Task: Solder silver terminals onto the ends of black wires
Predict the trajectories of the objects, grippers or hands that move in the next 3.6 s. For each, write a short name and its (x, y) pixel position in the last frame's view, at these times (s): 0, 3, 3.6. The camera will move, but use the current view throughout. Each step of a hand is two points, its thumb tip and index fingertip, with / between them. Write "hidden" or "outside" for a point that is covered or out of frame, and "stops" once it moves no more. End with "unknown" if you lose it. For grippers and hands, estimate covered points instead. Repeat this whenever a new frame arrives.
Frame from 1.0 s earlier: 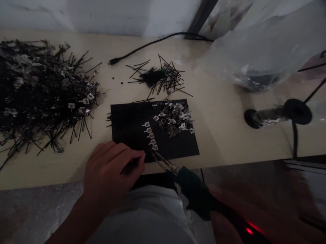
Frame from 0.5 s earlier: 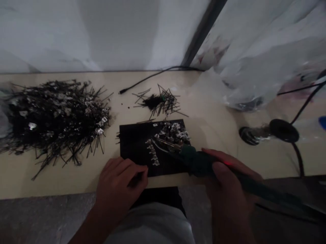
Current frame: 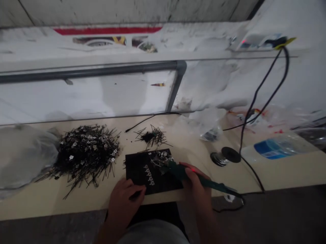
green soldering iron: (191, 176) (202, 172) (199, 172)
left hand: (141, 185)/(145, 188) (138, 159)/(140, 159) (138, 160)/(140, 158)
right hand: (184, 167)/(182, 166) (205, 168)/(199, 167) (203, 168)/(199, 165)

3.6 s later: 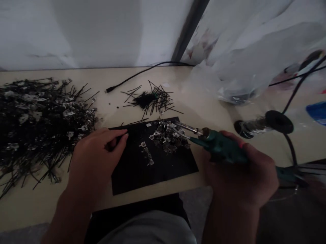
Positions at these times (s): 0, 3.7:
green soldering iron: (234, 152) (213, 210)
left hand: (123, 136)/(127, 134) (135, 169)/(137, 176)
right hand: (246, 145)/(233, 139) (214, 210)/(208, 194)

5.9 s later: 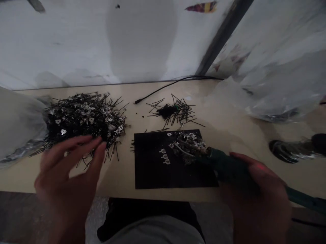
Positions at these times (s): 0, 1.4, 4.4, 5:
green soldering iron: (239, 173) (240, 204) (219, 210) (223, 209)
left hand: (106, 148)/(105, 138) (150, 167)/(156, 167) (153, 164)/(155, 168) (153, 163)/(155, 167)
right hand: (253, 163)/(235, 157) (241, 199)/(229, 183) (226, 215)/(213, 199) (221, 205)/(215, 189)

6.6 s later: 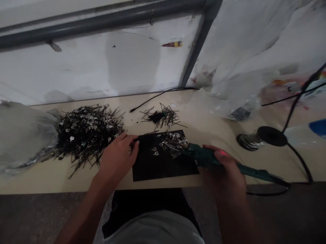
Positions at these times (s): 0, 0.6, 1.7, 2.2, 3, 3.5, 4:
green soldering iron: (214, 160) (219, 158) (218, 157) (209, 169) (189, 178) (185, 178) (185, 178)
left hand: (135, 141)/(138, 138) (145, 131)/(145, 136) (144, 142)/(145, 141) (138, 158)/(144, 160) (145, 154)/(147, 158) stops
right hand: (215, 150)/(207, 147) (219, 149)/(211, 146) (221, 147)/(210, 144) (207, 161)/(202, 155) (187, 175)/(181, 166) (185, 175)/(178, 167) (183, 180)/(177, 169)

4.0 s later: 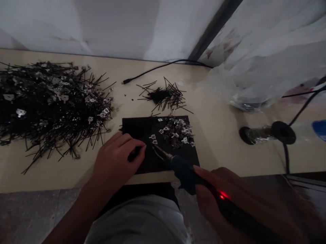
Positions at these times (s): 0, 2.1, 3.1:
green soldering iron: (201, 184) (240, 149) (243, 143)
left hand: (141, 144)/(143, 147) (139, 144)/(142, 148) (134, 157)/(134, 151)
right hand: (195, 183)/(192, 171) (243, 140)/(229, 132) (256, 135)/(232, 132)

